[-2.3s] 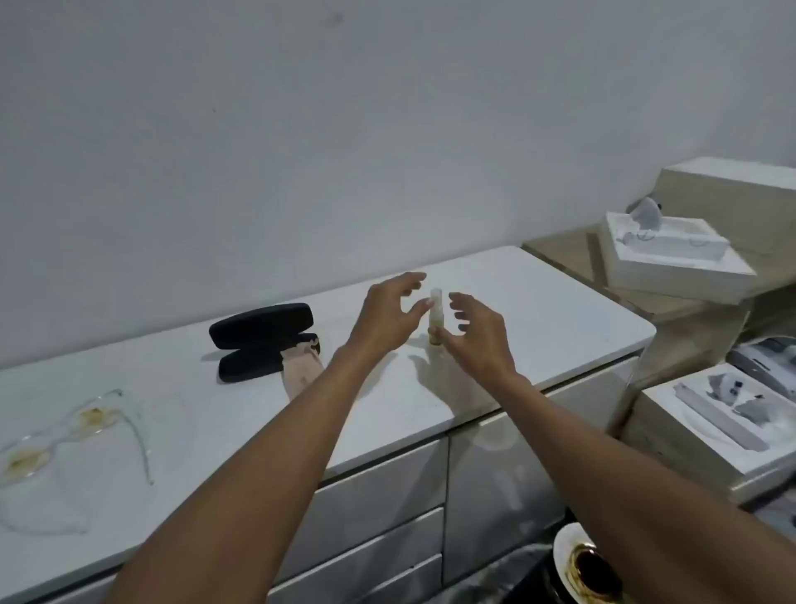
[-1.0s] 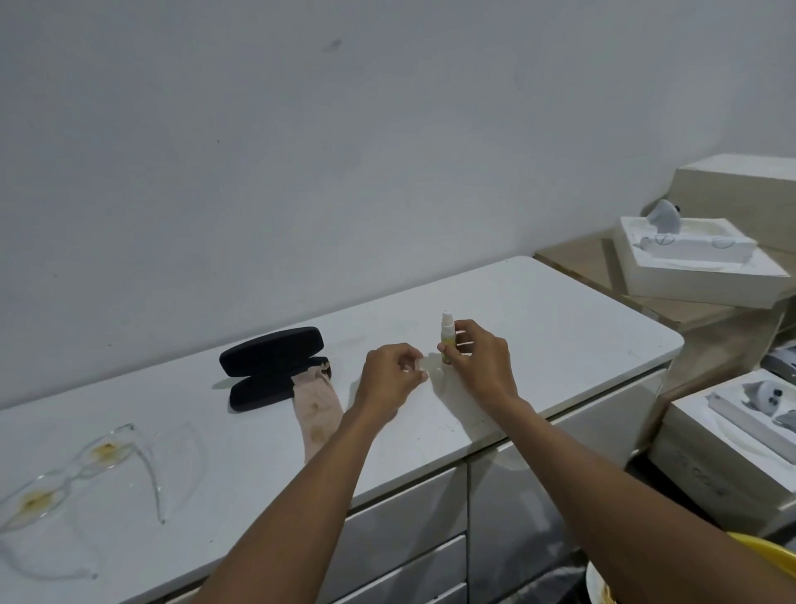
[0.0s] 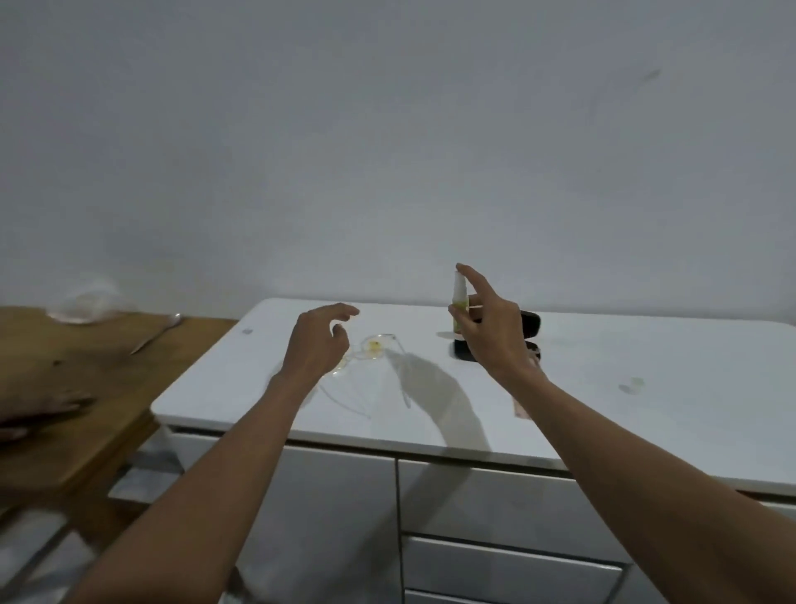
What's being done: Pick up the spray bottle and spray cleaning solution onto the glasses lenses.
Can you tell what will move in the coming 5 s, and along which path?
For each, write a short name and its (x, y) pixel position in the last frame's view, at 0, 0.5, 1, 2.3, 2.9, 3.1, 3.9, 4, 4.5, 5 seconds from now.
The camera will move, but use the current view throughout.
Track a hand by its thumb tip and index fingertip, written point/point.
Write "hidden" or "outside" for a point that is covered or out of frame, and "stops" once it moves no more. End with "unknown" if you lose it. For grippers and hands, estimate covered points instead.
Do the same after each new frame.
small spray bottle with green label: (460, 300) (430, 318) (448, 325) (415, 321) (418, 316) (416, 309) (418, 313) (419, 315) (380, 317) (374, 323)
clear-framed glasses: (359, 352) (357, 351) (348, 337) (372, 309) (376, 308) (376, 304) stops
left hand: (331, 331)/(355, 316) (318, 363)/(329, 347) (319, 343)/(320, 333) (334, 311)/(332, 304) (339, 309)/(335, 301) stops
right hand: (454, 306)/(459, 265) (427, 319)/(429, 282) (446, 334)/(445, 296) (411, 319)/(405, 297) (413, 314)/(407, 289) (417, 311)/(408, 285) (416, 311)/(411, 294) (418, 313)/(413, 295) (376, 316)/(367, 282) (369, 316)/(360, 291)

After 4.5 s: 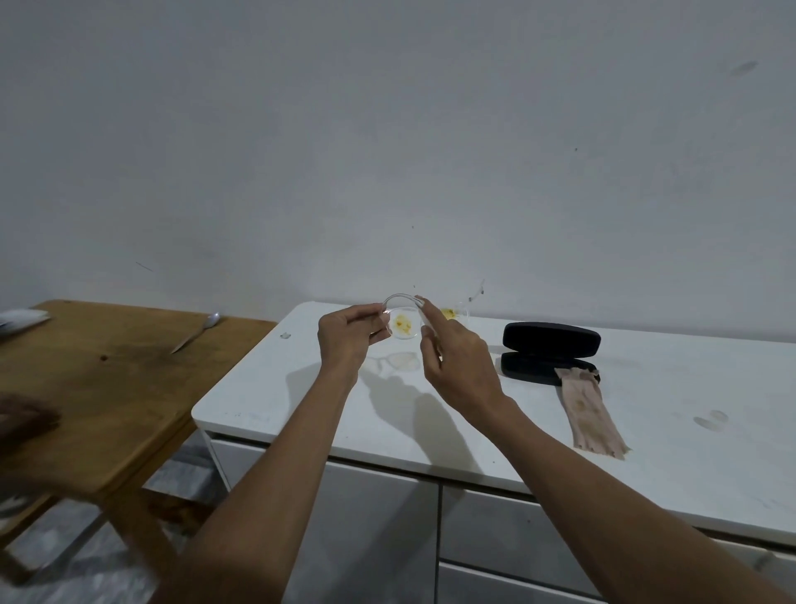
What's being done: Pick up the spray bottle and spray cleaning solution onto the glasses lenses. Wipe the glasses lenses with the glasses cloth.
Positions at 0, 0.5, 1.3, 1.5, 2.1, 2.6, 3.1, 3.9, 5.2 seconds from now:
small spray bottle with green label: (430, 333) (423, 338) (499, 327) (489, 323) (488, 316) (465, 322) (445, 325) (656, 325) outside
clear-framed glasses: (419, 315) (422, 314) (419, 298) (425, 296) (433, 289) (436, 287) (436, 288) (504, 299) (562, 321)
left hand: (387, 318)/(382, 311) (384, 317)/(380, 309) (380, 302)/(375, 295) (384, 299)/(380, 292) (391, 294)/(388, 286) (394, 291)/(390, 284) (394, 294)/(390, 285) (461, 303)/(459, 294) (517, 321)/(513, 313)
right hand: (426, 331)/(417, 294) (419, 331)/(409, 303) (487, 326)/(493, 296) (476, 328)/(483, 295) (477, 312)/(478, 286) (455, 315)/(455, 287) (434, 317)/(432, 293) (645, 313)/(660, 304) (610, 392)/(599, 368)

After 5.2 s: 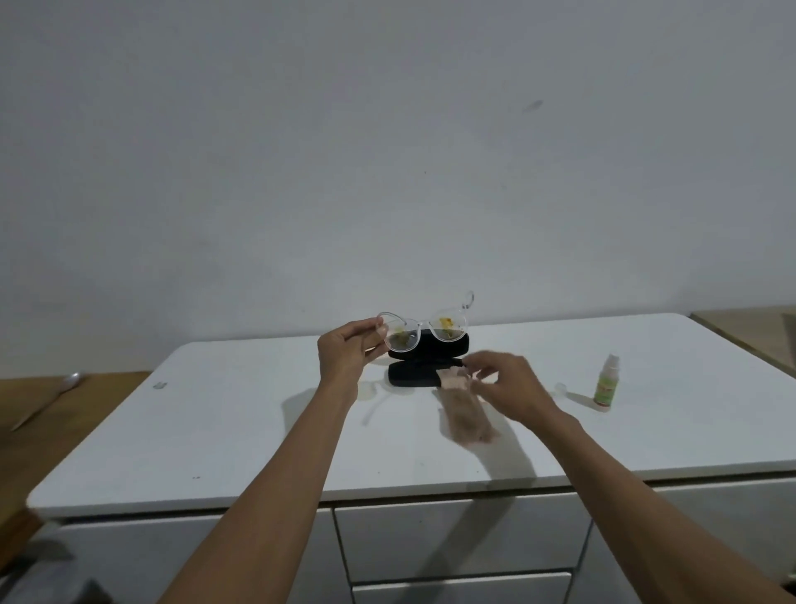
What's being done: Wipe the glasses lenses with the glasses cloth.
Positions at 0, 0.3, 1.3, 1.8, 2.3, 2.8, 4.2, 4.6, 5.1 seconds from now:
clear-framed glasses: (424, 328) (395, 334) (379, 332) (376, 332) (380, 329) (357, 337) (363, 326) (385, 313) (353, 318)
beige glasses cloth: (464, 406) (456, 397) (398, 352) (392, 347) (397, 335) (375, 357) (389, 344) (400, 314) (367, 341)
left hand: (384, 334)/(382, 326) (355, 341)/(352, 335) (340, 342)/(336, 337) (337, 340)/(333, 333) (343, 337)/(338, 327) (315, 345)/(313, 335) (320, 333)/(316, 328) (345, 326)/(342, 321) (311, 322)/(307, 316)
right hand: (472, 384)/(463, 364) (465, 421)/(445, 410) (411, 325)/(406, 329) (410, 323)/(411, 326) (411, 314)/(412, 309) (384, 342)/(385, 341) (394, 331)/(387, 329) (409, 299)/(410, 297) (374, 326)/(372, 325)

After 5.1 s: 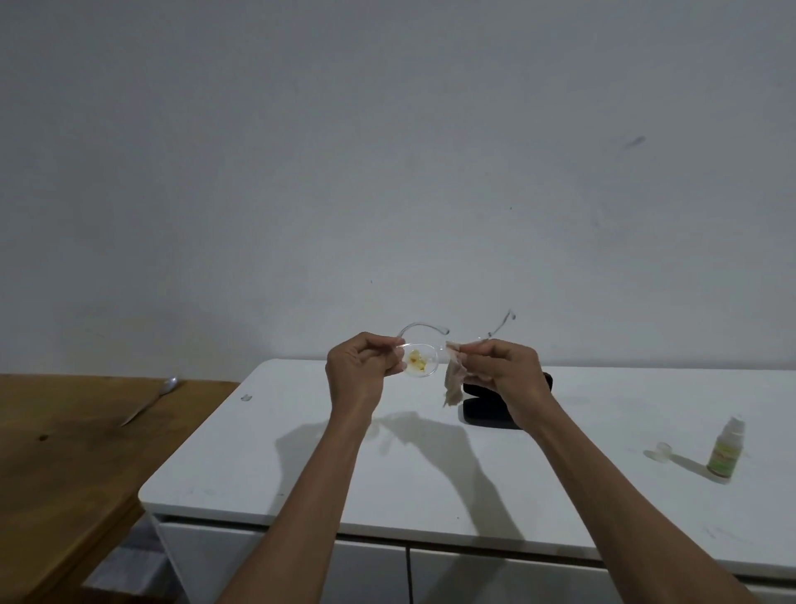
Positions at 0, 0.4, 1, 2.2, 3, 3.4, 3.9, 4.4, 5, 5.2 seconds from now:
clear-framed glasses: (443, 352) (452, 353) (445, 345) (463, 326) (433, 350) (432, 332) (426, 336) (425, 339) (437, 348) (441, 345)
beige glasses cloth: (455, 377) (481, 364) (453, 364) (470, 323) (465, 367) (446, 361) (427, 358) (409, 384) (416, 384) (415, 372)
left hand: (401, 353)/(399, 347) (406, 357)/(402, 359) (406, 344)/(402, 343) (422, 337)/(416, 340) (392, 354)/(387, 355) (389, 345)/(385, 346) (390, 351)/(387, 351) (392, 364)/(390, 363) (405, 367)/(399, 371) (408, 362)/(402, 368)
right hand: (463, 363)/(460, 361) (489, 340)/(486, 334) (463, 353)/(460, 348) (475, 310)/(476, 302) (473, 353)/(461, 354) (457, 350)/(455, 341) (428, 353)/(416, 350) (427, 368)/(418, 353) (428, 367)/(422, 356) (430, 356)/(430, 349)

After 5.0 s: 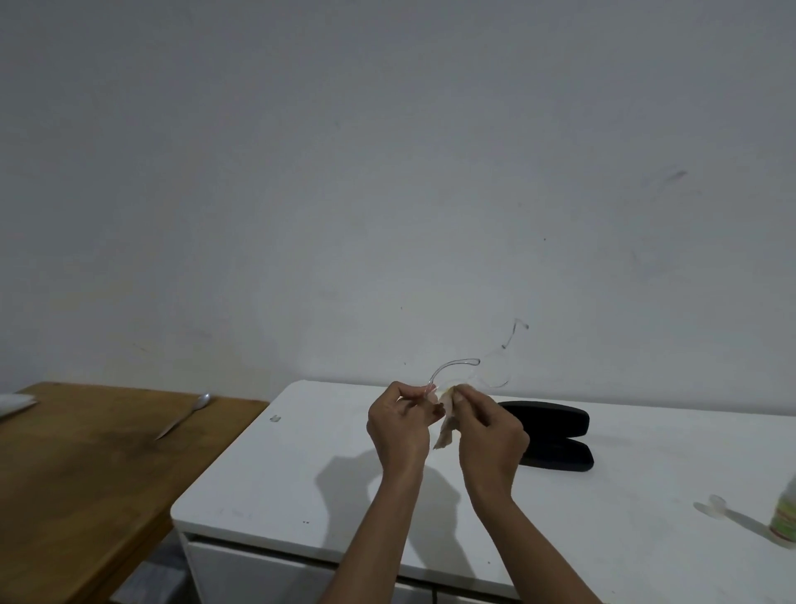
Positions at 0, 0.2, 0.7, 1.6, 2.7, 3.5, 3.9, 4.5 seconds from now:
clear-framed glasses: (469, 380) (474, 377) (459, 387) (459, 361) (437, 353) (430, 374) (401, 371) (370, 431)
beige glasses cloth: (448, 416) (446, 404) (431, 425) (426, 381) (406, 375) (404, 409) (436, 411) (462, 429)
left hand: (436, 398)/(430, 402) (439, 393)/(433, 399) (419, 400)/(414, 399) (419, 382)/(415, 383) (399, 375)/(394, 379) (383, 395)/(384, 388) (361, 379)/(362, 375) (334, 444)/(340, 441)
right hand: (460, 400)/(454, 388) (461, 388)/(462, 381) (442, 412)/(434, 405) (430, 382)/(432, 368) (410, 369)/(410, 356) (416, 404)/(402, 392) (450, 406)/(437, 397) (470, 422)/(461, 416)

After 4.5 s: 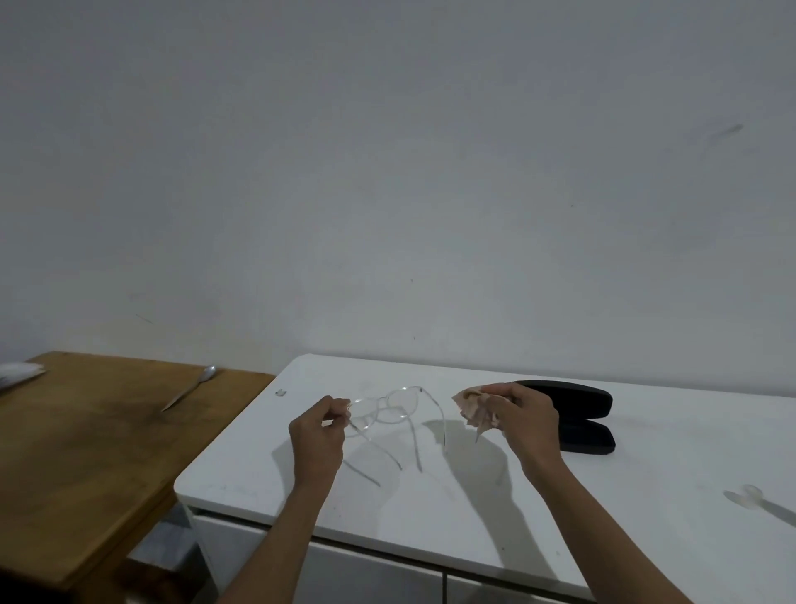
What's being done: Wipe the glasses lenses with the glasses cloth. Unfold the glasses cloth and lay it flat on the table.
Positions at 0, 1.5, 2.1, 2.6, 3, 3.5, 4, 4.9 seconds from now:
beige glasses cloth: (476, 410) (571, 394) (602, 423) (578, 440) (561, 432) (569, 417) (572, 513) (559, 505)
left hand: (341, 421)/(347, 419) (575, 375)/(569, 383) (607, 367)/(598, 376) (577, 388)/(576, 383) (521, 383)/(532, 382) (523, 385)/(533, 382) (513, 533)/(539, 546) (528, 479)/(528, 460)
right hand: (485, 403)/(476, 396) (597, 391)/(601, 369) (612, 370)/(598, 389) (602, 381)/(593, 396) (618, 383)/(611, 389) (633, 390)/(622, 394) (668, 577)/(639, 573) (599, 499)/(593, 490)

